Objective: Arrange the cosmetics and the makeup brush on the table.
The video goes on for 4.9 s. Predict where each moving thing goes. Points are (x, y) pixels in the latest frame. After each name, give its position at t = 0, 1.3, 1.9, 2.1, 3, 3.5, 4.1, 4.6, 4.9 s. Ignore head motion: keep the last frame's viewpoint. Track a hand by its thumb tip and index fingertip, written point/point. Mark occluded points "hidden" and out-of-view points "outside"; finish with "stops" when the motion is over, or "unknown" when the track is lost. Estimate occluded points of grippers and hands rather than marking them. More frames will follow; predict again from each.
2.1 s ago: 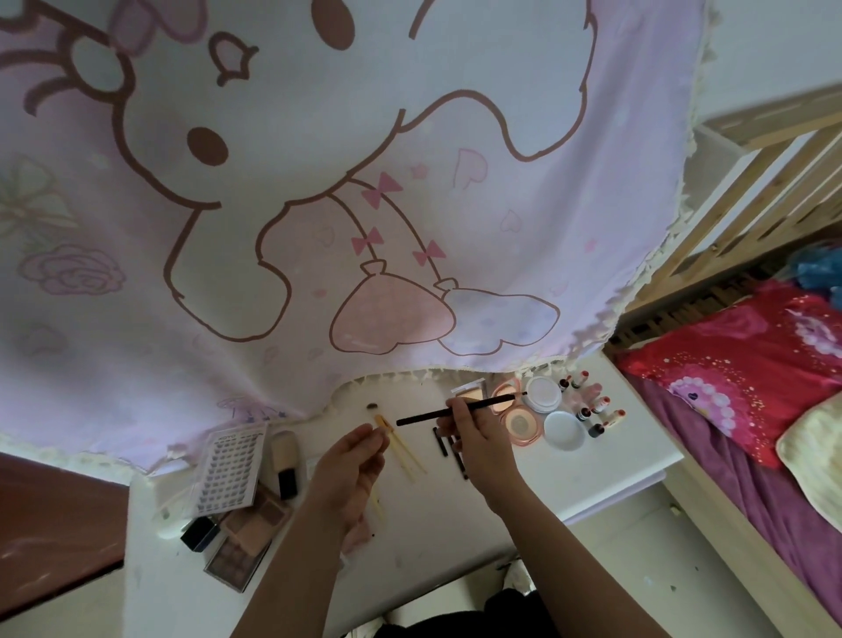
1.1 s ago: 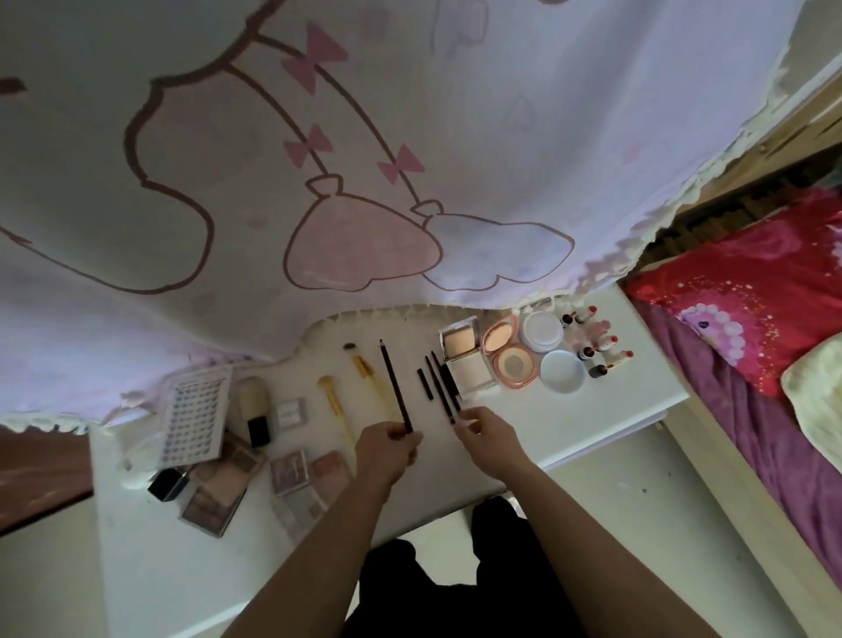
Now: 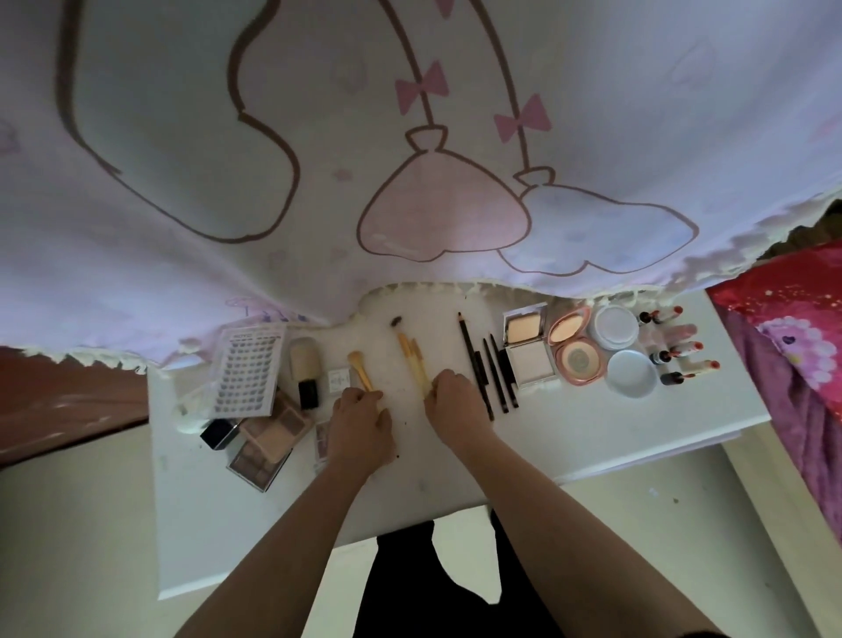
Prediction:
thin yellow makeup brush: (424, 371) (563, 417) (558, 408) (553, 400) (560, 395) stops
yellow brush with pale bristles: (368, 387) (483, 417) (485, 424) (477, 418) (467, 382) stops
yellow brush with dark bristles: (413, 362) (413, 362) (413, 362) (413, 362) (421, 370) (461, 378) (451, 379) stops
left hand: (384, 412)/(378, 395) (486, 425)/(470, 410) (489, 434)/(474, 421) (478, 425)/(464, 412) (427, 401)/(415, 390) (457, 405)/(447, 396) (295, 472)/(293, 435) (273, 480)/(271, 427) (266, 453)/(271, 421)
right hand: (435, 389)/(440, 390) (560, 439)/(563, 435) (586, 413)/(584, 407) (579, 395)/(574, 389) (518, 430)/(517, 423) (518, 429)/(515, 425) (377, 414)/(377, 394) (298, 400)/(323, 403) (309, 395)/(322, 417)

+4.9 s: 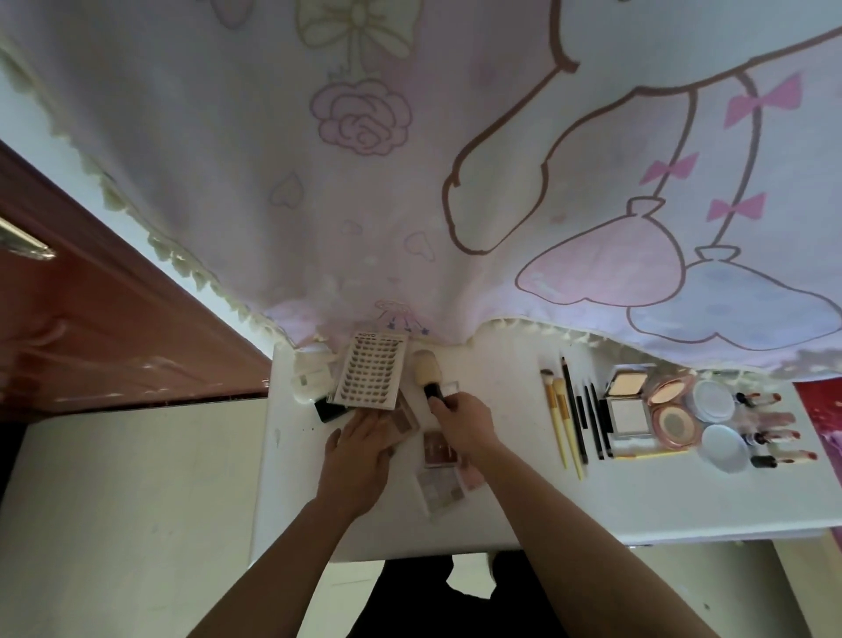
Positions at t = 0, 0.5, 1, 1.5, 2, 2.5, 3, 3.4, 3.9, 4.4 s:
beige foundation bottle: (426, 368) (472, 428) (580, 416) (593, 410) (432, 396) (490, 383) (493, 347) stops
black bottle cap: (433, 392) (509, 430) (614, 413) (634, 412) (765, 379) (562, 377) (528, 346) stops
left hand: (384, 445)/(387, 418) (473, 372)/(471, 400) (566, 383)/(573, 419) (575, 381)/(586, 411) (439, 377)/(443, 390) (505, 392)/(499, 383) (504, 349)/(488, 342) (461, 368)/(455, 346) (403, 452)/(411, 434) (385, 461)/(404, 435)
right hand: (435, 400)/(441, 424) (529, 425)/(517, 427) (632, 381)/(617, 387) (661, 384)/(641, 382) (806, 362)/(769, 359) (571, 362)/(572, 367) (525, 348)/(525, 335) (532, 371)/(536, 339) (453, 442)/(459, 416) (446, 458)/(453, 429)

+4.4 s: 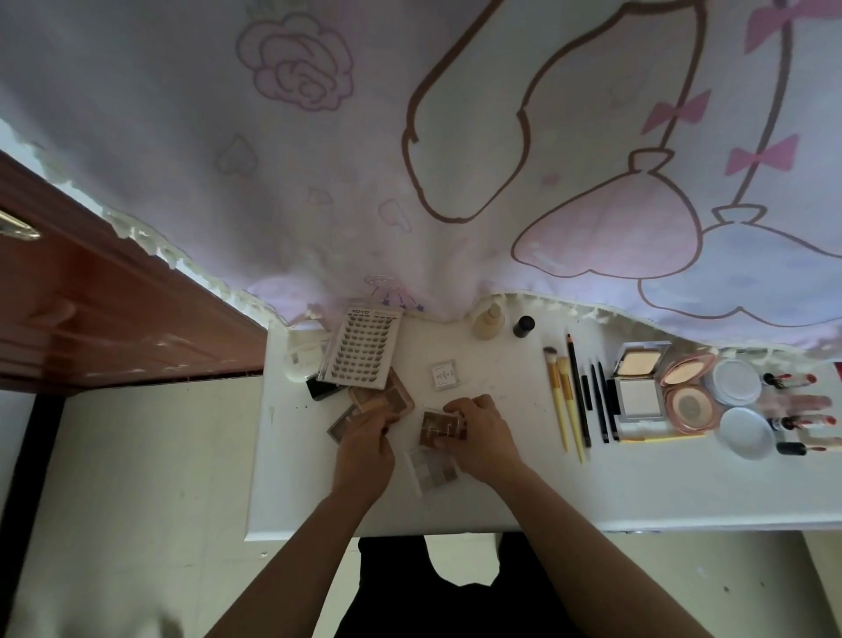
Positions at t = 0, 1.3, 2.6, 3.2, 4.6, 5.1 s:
four-pan red-brown eyeshadow palette: (441, 429) (462, 419) (475, 414) (482, 408) (453, 360) (500, 394)
left hand: (375, 441)/(395, 416) (469, 424)/(470, 410) (484, 407)/(501, 413) (487, 398)/(498, 403) (433, 316)/(458, 329) (484, 385)/(492, 386)
right hand: (438, 439)/(447, 409) (477, 438)/(476, 425) (484, 443)/(474, 375) (483, 442)/(488, 376) (472, 391)/(479, 370) (556, 409)/(543, 399)

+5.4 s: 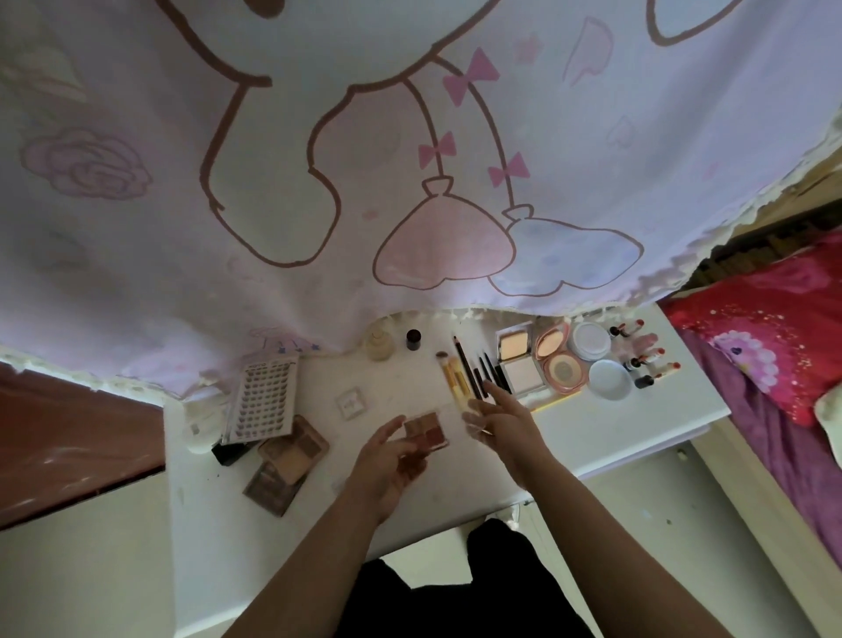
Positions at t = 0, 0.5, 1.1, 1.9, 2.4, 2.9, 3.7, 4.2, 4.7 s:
four-pan red-brown eyeshadow palette: (425, 431) (443, 442) (454, 435) stops
pink blush compact: (387, 466) (387, 466) (377, 463) (364, 458) (357, 418) (373, 421) (358, 416) (398, 450) (423, 446)
left hand: (417, 452)/(410, 422) (429, 449)/(434, 455) (410, 442)/(407, 435) (324, 501)/(327, 476) (369, 438)/(362, 396) (391, 442)/(371, 399) (365, 439)/(348, 404) (391, 451)/(394, 439) (416, 447)/(411, 443)
right hand: (480, 425)/(479, 390) (473, 454)/(469, 431) (475, 437)/(468, 418) (376, 460)/(378, 458) (382, 414)/(369, 410) (373, 417)/(373, 400) (417, 386)/(407, 373) (441, 425)/(434, 423) (466, 468)/(458, 474)

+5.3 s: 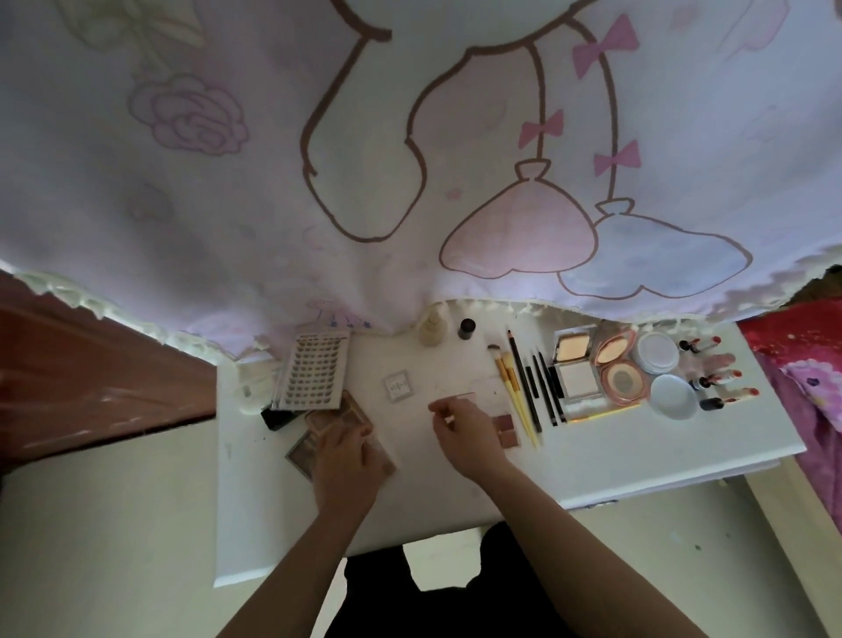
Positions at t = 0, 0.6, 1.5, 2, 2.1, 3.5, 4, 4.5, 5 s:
small white square compact: (397, 385) (395, 407) (404, 402) (417, 423) (417, 422) (438, 446) stops
clear nine-pan eyeshadow palette: (382, 466) (382, 466) (382, 466) (382, 466) (382, 466) (382, 466) (382, 466) (361, 479) (371, 453)
tan contour palette: (338, 418) (338, 418) (338, 418) (338, 418) (338, 418) (338, 418) (338, 418) (319, 433) (306, 442)
left hand: (370, 446)/(371, 439) (336, 461)/(351, 435) (420, 430)/(415, 374) (438, 456)/(435, 398) (435, 455)/(434, 398) (424, 424)/(425, 417) (375, 432)/(381, 419) (304, 505)/(323, 448) (309, 464)/(314, 446)
right hand: (438, 416)/(430, 406) (402, 429)/(393, 398) (422, 404)/(414, 397) (426, 432)/(423, 419) (425, 433)/(422, 417) (459, 487)/(448, 465) (447, 459)/(439, 447) (391, 479)/(370, 452) (372, 481)/(389, 441)

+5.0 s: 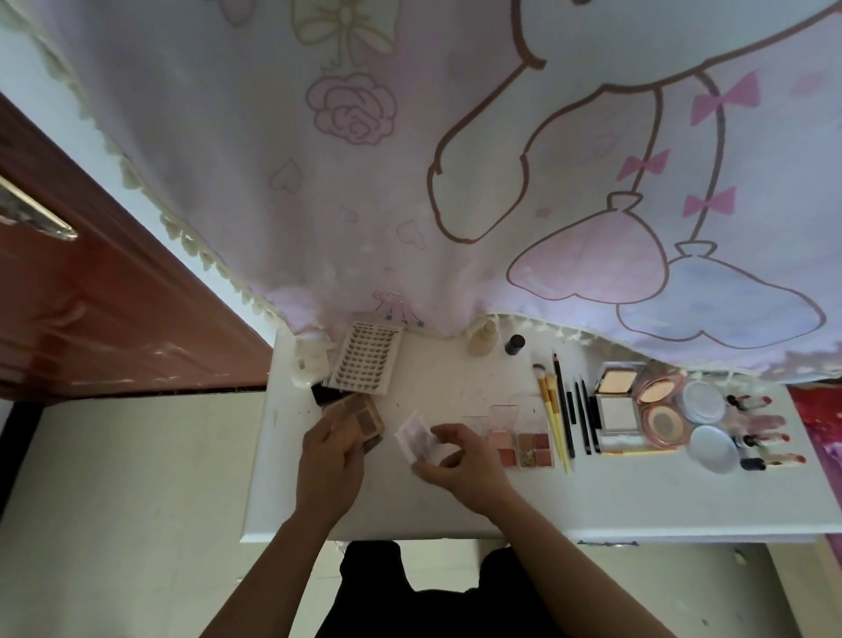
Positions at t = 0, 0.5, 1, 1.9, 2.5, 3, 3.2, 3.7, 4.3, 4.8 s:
clear nine-pan eyeshadow palette: (417, 441) (425, 397) (453, 399) (442, 427) (442, 449) (437, 450) (437, 450) (437, 450) (437, 450) hidden
tan contour palette: (355, 420) hidden hidden (356, 420) (356, 420) (356, 420) (355, 417) (321, 427) (332, 417) (383, 436)
left hand: (354, 441)/(361, 424) (417, 374)/(422, 368) (448, 389)/(451, 369) (425, 410)/(448, 406) (423, 448)/(443, 444) (406, 439)/(412, 431) (353, 443)/(357, 434) (299, 447)/(307, 423) (330, 457)/(327, 388) (400, 474)/(386, 389)
right hand: (413, 468)/(432, 434) (424, 435)/(440, 367) (424, 440)/(445, 368) (484, 382)/(497, 358) (469, 483)/(459, 471) (474, 464)/(468, 456) (441, 442)/(436, 435) (342, 434)/(348, 437) (368, 436)/(356, 434) (391, 431)/(395, 412)

